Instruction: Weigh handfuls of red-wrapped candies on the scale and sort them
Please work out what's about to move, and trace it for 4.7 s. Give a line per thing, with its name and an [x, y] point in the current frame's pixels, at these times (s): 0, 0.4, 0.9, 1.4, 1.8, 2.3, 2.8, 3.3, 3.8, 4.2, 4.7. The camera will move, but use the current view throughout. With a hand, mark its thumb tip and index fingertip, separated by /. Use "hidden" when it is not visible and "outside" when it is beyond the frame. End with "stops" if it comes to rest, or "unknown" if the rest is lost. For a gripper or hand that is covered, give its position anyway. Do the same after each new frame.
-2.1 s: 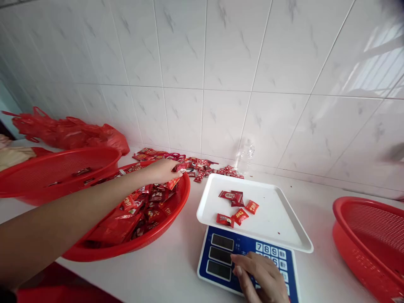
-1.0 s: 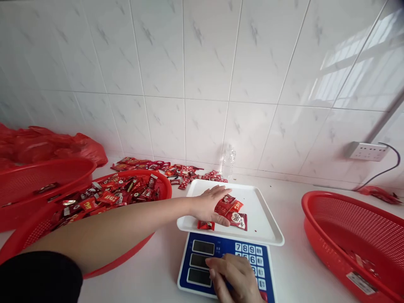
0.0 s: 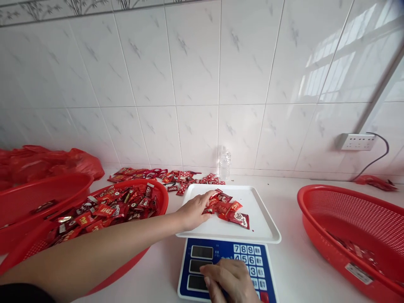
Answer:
handful of red-wrapped candies: [232, 212] [232, 212] [232, 212] [232, 212] [232, 212] [231, 204] [221, 200] [228, 208] [218, 196] [217, 200] [216, 206]
small red-wrapped candy: [208, 209] [199, 206] [164, 192] hidden hidden hidden hidden hidden hidden hidden hidden
left hand: [211, 216]/[216, 193] [204, 200]/[201, 189] [167, 189]/[169, 181] [156, 215]/[159, 211] [215, 219]/[217, 192] [233, 213]/[231, 203] [225, 210]/[226, 193] [236, 218]/[235, 206] [223, 198]/[224, 196] [219, 205]/[222, 198] [220, 226]/[220, 193]
right hand: [209, 278]/[200, 277] [285, 232]/[254, 200] [268, 231]/[248, 206] [256, 243]/[239, 212] [240, 282]/[217, 244] [234, 285]/[212, 250] [232, 293]/[209, 254] [228, 291]/[208, 256] [242, 267]/[226, 222] [259, 242]/[248, 207] [250, 249]/[230, 224]

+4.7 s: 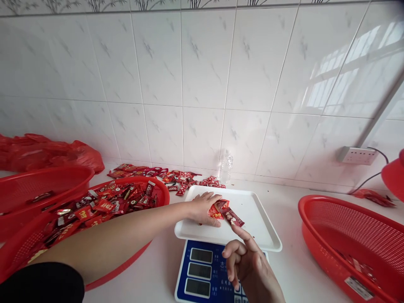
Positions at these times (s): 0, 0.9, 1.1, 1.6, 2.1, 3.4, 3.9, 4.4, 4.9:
handful of red-wrapped candies: [218, 209] [219, 209] [219, 209] [209, 198] [179, 214] [165, 222] [162, 223] [165, 223] [168, 225]
small bunch of red and orange candies: hidden hidden hidden [223, 214] [223, 214] [214, 209] [214, 205] [219, 204] [218, 206]
left hand: [221, 229]/[223, 196] [225, 221]/[224, 204] [222, 216]/[224, 204] [208, 199]/[215, 200] [188, 198]/[189, 190] [177, 219]/[182, 215] [177, 219]/[181, 215] [176, 219]/[182, 215] [180, 219]/[184, 215]
right hand: [255, 254]/[234, 227] [241, 272]/[221, 244] [239, 272]/[220, 244] [238, 273]/[217, 247] [265, 238]/[265, 220] [207, 211]/[207, 204] [212, 201]/[216, 205] [217, 200]/[222, 205] [216, 204]/[222, 207]

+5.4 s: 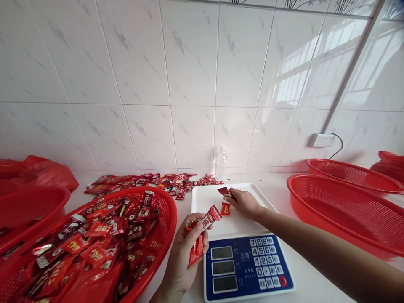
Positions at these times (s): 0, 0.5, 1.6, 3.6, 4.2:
handful of red-wrapped candies: [201, 232] [201, 232] [204, 230] [220, 242] [332, 198]
small bunch of red and orange candies: [226, 198] [216, 206] hidden hidden hidden
left hand: [203, 223]/[203, 219] [204, 222]/[202, 218] [207, 224]/[205, 219] [211, 251]/[199, 223] [215, 246]/[202, 213]
right hand: [225, 197]/[229, 200] [216, 209]/[221, 207] [304, 182]/[304, 182] [230, 231]/[222, 225] [323, 193]/[336, 183]

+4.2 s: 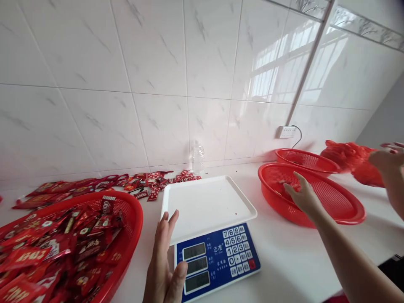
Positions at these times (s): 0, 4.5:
left hand: [178, 258]/[162, 223] [114, 288]/[125, 263]

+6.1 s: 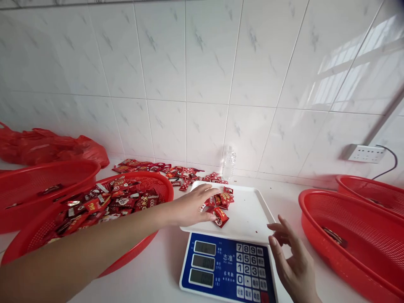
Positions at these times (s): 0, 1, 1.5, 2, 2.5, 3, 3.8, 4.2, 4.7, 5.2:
handful of assorted red candies: [218, 205] [211, 204] [211, 204] [211, 204] [210, 208] [211, 210] [225, 208] [226, 204] stops
few red and white wrapped candies: hidden hidden hidden hidden hidden hidden [237, 228] [240, 213] [248, 209] [181, 233]
left hand: [216, 219]/[222, 191] [183, 232]/[183, 210] [184, 231]/[185, 210] [183, 231]/[183, 212] [182, 231]/[182, 212] [184, 233]/[184, 213] [186, 234]/[187, 214] [186, 233]/[188, 214] [188, 235]/[191, 218] [191, 237]/[196, 238]
right hand: [272, 238]/[280, 217] [265, 219]/[293, 194] [244, 211]/[248, 192] [237, 195]/[243, 180] [217, 204]/[217, 201] [210, 195]/[214, 189] [231, 222]/[223, 196] [238, 220]/[232, 205] [240, 206]/[236, 207] [186, 241]/[182, 208]

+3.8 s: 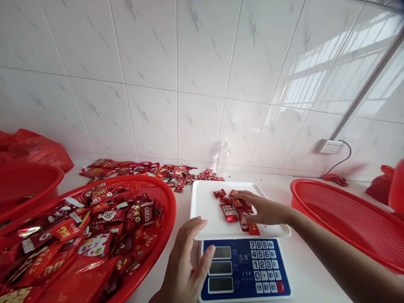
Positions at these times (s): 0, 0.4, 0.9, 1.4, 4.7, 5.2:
few red and white wrapped candies: [252, 227] [251, 211] [260, 207] [210, 250] hidden hidden
left hand: [206, 246]/[206, 224] [206, 245]/[206, 224] [210, 248]/[210, 227] [219, 251]/[222, 249] unknown
right hand: [245, 222]/[232, 196] [249, 219]/[240, 204] [251, 205]/[246, 206] [220, 258]/[209, 220] [239, 196]/[234, 194] [227, 220]/[220, 201]

